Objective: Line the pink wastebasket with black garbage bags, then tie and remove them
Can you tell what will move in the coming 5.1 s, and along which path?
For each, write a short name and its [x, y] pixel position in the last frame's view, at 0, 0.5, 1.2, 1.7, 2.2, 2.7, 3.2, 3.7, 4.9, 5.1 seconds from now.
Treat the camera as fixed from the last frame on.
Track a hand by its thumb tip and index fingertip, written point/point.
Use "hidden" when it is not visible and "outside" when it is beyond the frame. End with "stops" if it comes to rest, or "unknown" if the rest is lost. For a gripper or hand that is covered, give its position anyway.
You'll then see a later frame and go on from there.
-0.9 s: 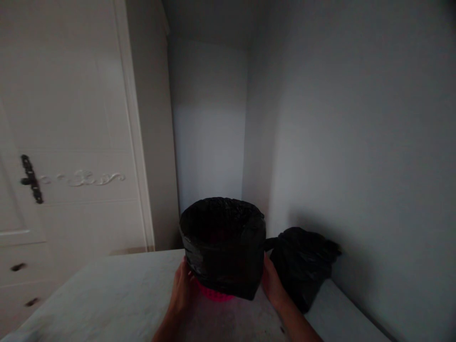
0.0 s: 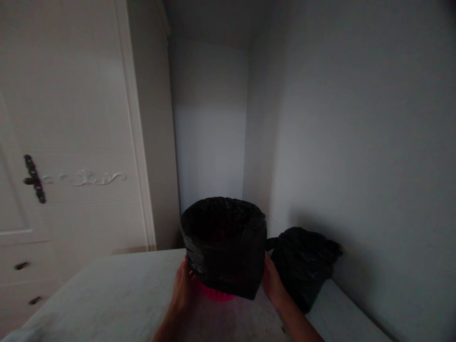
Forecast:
black garbage bag: [224, 247] [224, 248] [223, 243] [222, 238] [225, 232] [227, 232] [229, 226] [222, 223] [128, 202] [85, 206]
left hand: [187, 254]/[198, 252] [190, 254]/[200, 251] [177, 260]/[183, 253] [200, 266]/[185, 256] [210, 263]/[200, 243] [207, 250]/[210, 247] [208, 237]/[190, 212] [209, 241]/[204, 215] [148, 237]/[127, 213] [91, 247]/[74, 224]
right hand: [264, 253]/[253, 246] [264, 252]/[252, 244] [272, 255]/[261, 245] [261, 254]/[267, 233] [254, 253]/[269, 227] [267, 246]/[264, 233] [267, 212]/[263, 213] [246, 183]/[241, 189] outside [63, 151]/[71, 131]

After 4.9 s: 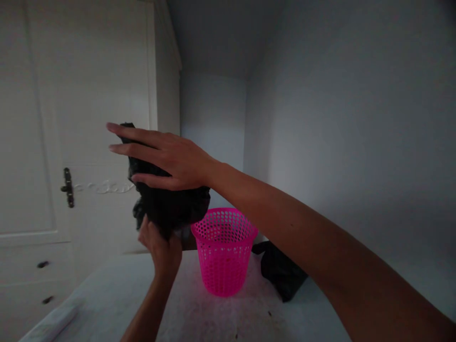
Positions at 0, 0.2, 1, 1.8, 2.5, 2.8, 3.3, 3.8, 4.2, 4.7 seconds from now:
black garbage bag: [168, 201] [142, 203] [114, 279] [112, 282] stops
black garbage bag: [281, 272] [281, 272] [285, 262] [273, 182] [218, 224] [223, 232] [226, 234] [227, 233] [231, 233] [226, 226]
left hand: [172, 228]/[159, 211] [139, 231]/[129, 216] [186, 300]/[167, 270] [220, 251]/[228, 245] [208, 225]/[207, 216] [213, 227]/[217, 216] [215, 217]/[216, 216] [205, 214]/[208, 213] [219, 221]/[214, 218] [200, 211]/[196, 208]
right hand: [129, 179]/[116, 160] [145, 173]/[143, 161] [292, 251]/[280, 231] [287, 168]/[284, 164] [231, 209]/[224, 205] [232, 222]/[226, 216] [227, 223]/[225, 226] [235, 216]/[228, 211] [242, 214]/[233, 214] [249, 200]/[248, 203]

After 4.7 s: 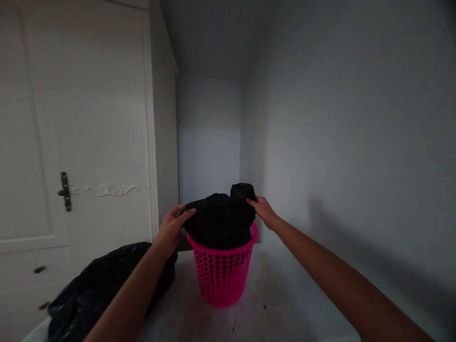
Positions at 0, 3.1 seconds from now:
black garbage bag: [222, 222] [220, 241]
left hand: [197, 209]/[193, 207] [198, 248]/[203, 251]
right hand: [244, 198]/[243, 202] [245, 247]/[240, 242]

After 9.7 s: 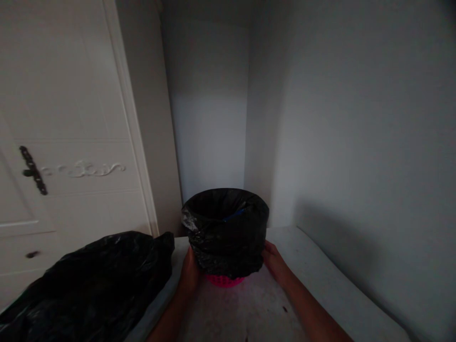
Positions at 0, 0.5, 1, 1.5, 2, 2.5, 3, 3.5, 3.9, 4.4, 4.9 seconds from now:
black garbage bag: [226, 234] [226, 234] [226, 234] [226, 234] [223, 233] [221, 231] [221, 229] [229, 219] [231, 219] [232, 212] [228, 205]
left hand: [196, 242]/[205, 237] [194, 243]/[204, 239] [195, 242]/[206, 238] [195, 244]/[203, 237] [181, 247]/[181, 236] [191, 253]/[185, 244] [191, 240]/[179, 213] [189, 221]/[200, 213] [211, 238]/[205, 221] [195, 209]/[190, 203] [182, 214]/[188, 216]
right hand: [255, 246]/[248, 237] [255, 246]/[248, 238] [254, 246]/[248, 237] [253, 246]/[248, 238] [256, 242]/[249, 240] [253, 250]/[252, 233] [259, 247]/[262, 228] [271, 216]/[259, 215] [273, 197]/[265, 200] unknown

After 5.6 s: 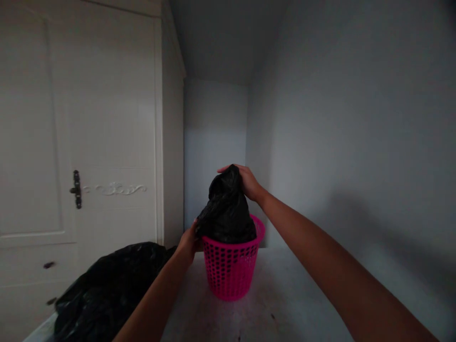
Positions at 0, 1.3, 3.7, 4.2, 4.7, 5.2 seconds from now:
black garbage bag: [228, 214] [229, 227] stops
left hand: [202, 220]/[207, 226] [205, 191]/[215, 191] [220, 189]/[223, 201] [224, 196]/[226, 199] [226, 215]/[231, 205] [227, 202]/[226, 209]
right hand: [229, 169]/[221, 173] [215, 230]/[211, 200] unknown

